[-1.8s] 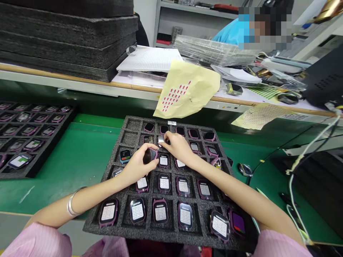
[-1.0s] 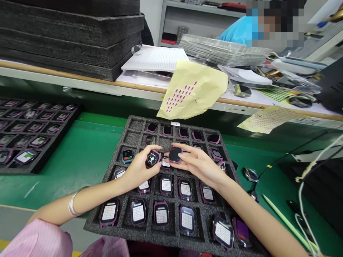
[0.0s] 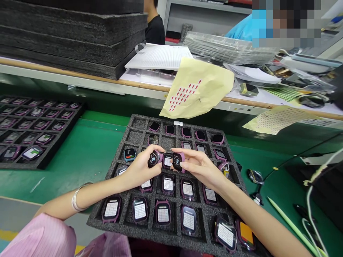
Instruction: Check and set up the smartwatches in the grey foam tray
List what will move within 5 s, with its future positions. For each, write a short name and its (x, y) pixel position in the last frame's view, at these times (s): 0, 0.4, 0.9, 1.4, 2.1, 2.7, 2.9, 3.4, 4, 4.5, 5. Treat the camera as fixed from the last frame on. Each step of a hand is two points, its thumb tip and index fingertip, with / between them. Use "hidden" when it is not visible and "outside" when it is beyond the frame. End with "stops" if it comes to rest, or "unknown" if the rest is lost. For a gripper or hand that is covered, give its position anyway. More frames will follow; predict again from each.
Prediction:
purple smartwatch: (154, 158) (154, 159) (155, 157) (155, 159) (161, 157) (161, 158) (157, 152) (150, 145) (151, 155) stops
purple smartwatch: (178, 161) (178, 164) (178, 163) (178, 165) (179, 160) (180, 161) (178, 150) (167, 142) stops
purple smartwatch: (153, 140) (153, 140) (153, 140) (153, 140) (153, 140) (153, 140) (153, 140) (154, 139) (155, 139) (170, 155) (176, 156)
left hand: (160, 163)/(165, 153) (161, 163)/(165, 153) (161, 162)/(165, 153) (162, 165)/(165, 154) (160, 160)/(167, 146) (161, 162)/(169, 147) (159, 156)/(162, 140) (157, 147)/(155, 134) (158, 159)/(161, 148) (162, 159)/(162, 145) (161, 159)/(162, 145)
right hand: (180, 163)/(172, 149) (180, 166)/(171, 152) (179, 165)/(170, 151) (181, 168)/(171, 154) (183, 159)/(175, 144) (178, 164)/(174, 146) (173, 158)/(172, 139) (158, 142)/(154, 140) (149, 143)/(150, 142) (173, 152)/(166, 145) (180, 159)/(173, 146)

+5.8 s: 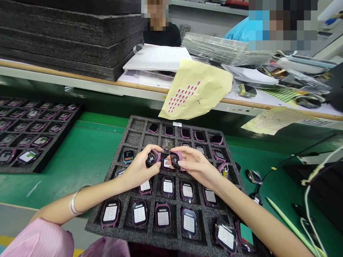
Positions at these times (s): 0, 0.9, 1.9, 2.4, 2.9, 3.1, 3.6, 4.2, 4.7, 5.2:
purple smartwatch: (152, 158) (152, 157) (156, 156) (157, 157) (152, 152) (144, 143) (142, 140) (149, 155) (149, 158) (151, 161)
purple smartwatch: (176, 160) (174, 162) (175, 160) (176, 161) (172, 158) (159, 142) (155, 142) (151, 141) stops
purple smartwatch: (154, 128) (154, 128) (154, 128) (154, 128) (154, 128) (154, 128) (153, 126) (168, 149) (171, 155) (170, 158)
left hand: (158, 163)/(163, 152) (157, 162)/(162, 152) (158, 159)/(162, 145) (158, 162)/(164, 146) (156, 158)/(158, 140) (150, 146)/(147, 131) (151, 141)/(148, 128) (157, 159)/(160, 148) (157, 161)/(158, 148) (157, 165)/(161, 155)
right hand: (178, 163)/(172, 150) (176, 166)/(171, 152) (179, 155)/(170, 149) (178, 161)/(170, 148) (170, 169)/(166, 144) (154, 151)/(154, 137) (151, 126)/(151, 126) (167, 145)/(163, 138) (175, 158)/(168, 144) (174, 160)/(167, 146)

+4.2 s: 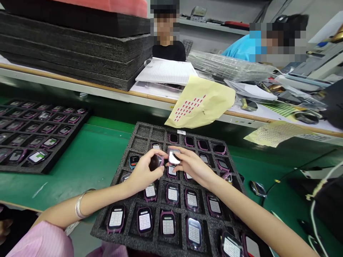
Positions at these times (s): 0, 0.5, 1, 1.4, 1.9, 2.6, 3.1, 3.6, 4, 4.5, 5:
purple smartwatch: (174, 157) (179, 163) (178, 166) (179, 165) (181, 167) (185, 171) (181, 163) (183, 164) (184, 166) (163, 134) (160, 135)
left hand: (163, 166)/(166, 156) (163, 168)/(164, 155) (162, 172)/(167, 163) (160, 169)/(166, 159) (163, 169)/(167, 158) (162, 169)/(165, 160) (163, 163)/(166, 151) (159, 167)/(166, 151) (160, 169)/(167, 152) (160, 164)/(163, 147) (165, 165)/(164, 148)
right hand: (173, 153)/(168, 146) (181, 166)/(174, 152) (180, 168)/(173, 154) (180, 168)/(173, 154) (181, 169)/(174, 155) (186, 175)/(178, 159) (184, 160)/(175, 151) (183, 167)/(176, 149) (180, 167)/(176, 152) (159, 139)/(159, 129) (169, 137)/(171, 135)

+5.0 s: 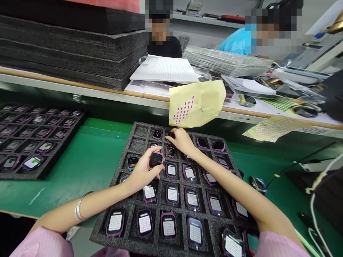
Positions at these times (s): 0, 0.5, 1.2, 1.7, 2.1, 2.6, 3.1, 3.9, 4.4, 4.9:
purple smartwatch: (156, 159) (154, 164) (155, 168) (155, 170) (155, 170) (156, 169) (155, 168) (158, 164) (159, 165) (156, 167)
purple smartwatch: (171, 134) (179, 154) (176, 169) (176, 172) (177, 172) (177, 172) (178, 171) (178, 167) (179, 169) (176, 171)
left hand: (163, 166)/(162, 148) (161, 168)/(164, 156) (162, 172)/(165, 156) (162, 174)/(167, 161) (161, 173)/(166, 164) (162, 173)/(166, 161) (161, 171)/(164, 161) (159, 166)/(164, 154) (158, 172)/(165, 154) (166, 174)/(164, 159)
right hand: (167, 137)/(170, 134) (173, 152)/(172, 149) (177, 173)/(173, 160) (178, 176)/(171, 162) (179, 179)/(172, 163) (178, 180)/(171, 164) (180, 178)/(173, 163) (181, 164)/(172, 154) (180, 171)/(173, 154) (180, 169)/(171, 155)

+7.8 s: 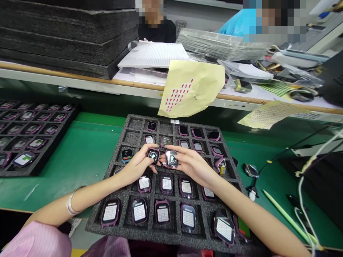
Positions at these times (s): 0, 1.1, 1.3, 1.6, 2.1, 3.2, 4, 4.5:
purple smartwatch: (153, 155) (155, 158) (155, 159) (154, 158) (142, 137) (134, 137) stops
purple smartwatch: (171, 158) (172, 161) (173, 161) (172, 158) (167, 125) hidden (171, 130) (171, 130)
purple smartwatch: (183, 131) (183, 131) (183, 131) (183, 131) hidden (192, 134) (180, 144) (182, 147)
purple smartwatch: (197, 133) (197, 133) (197, 133) (197, 133) (197, 133) (209, 136) (211, 149) (210, 150)
left hand: (153, 159)/(158, 147) (159, 159)/(162, 149) (161, 158)/(163, 150) (160, 158)/(161, 149) (150, 145)/(147, 126) (193, 130)/(189, 129) (181, 148)/(181, 137) (181, 153)/(184, 140)
right hand: (174, 156)/(166, 147) (177, 151)/(168, 147) (175, 153)/(167, 148) (171, 163)/(166, 146) (165, 130)/(166, 121) (195, 131)/(196, 132) (201, 151)/(193, 137) (201, 153)/(195, 141)

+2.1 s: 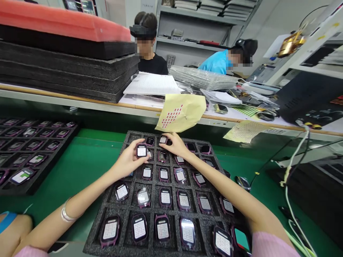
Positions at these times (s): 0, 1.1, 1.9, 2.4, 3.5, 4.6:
purple smartwatch: (141, 151) (133, 152) stops
purple smartwatch: hidden (185, 147) (175, 155) stops
purple smartwatch: (191, 147) (200, 149) (200, 158) (200, 159) (195, 160) (193, 161)
left hand: (149, 157)/(146, 141) (186, 144)/(182, 143) (177, 160)/(176, 151) (176, 165)/(179, 153) (177, 164)/(178, 156) (173, 164)/(175, 154)
right hand: (161, 145)/(162, 136) (188, 146)/(189, 146) (193, 162)/(186, 150) (193, 163)/(187, 154) (190, 162)/(186, 153) (189, 159)/(182, 152)

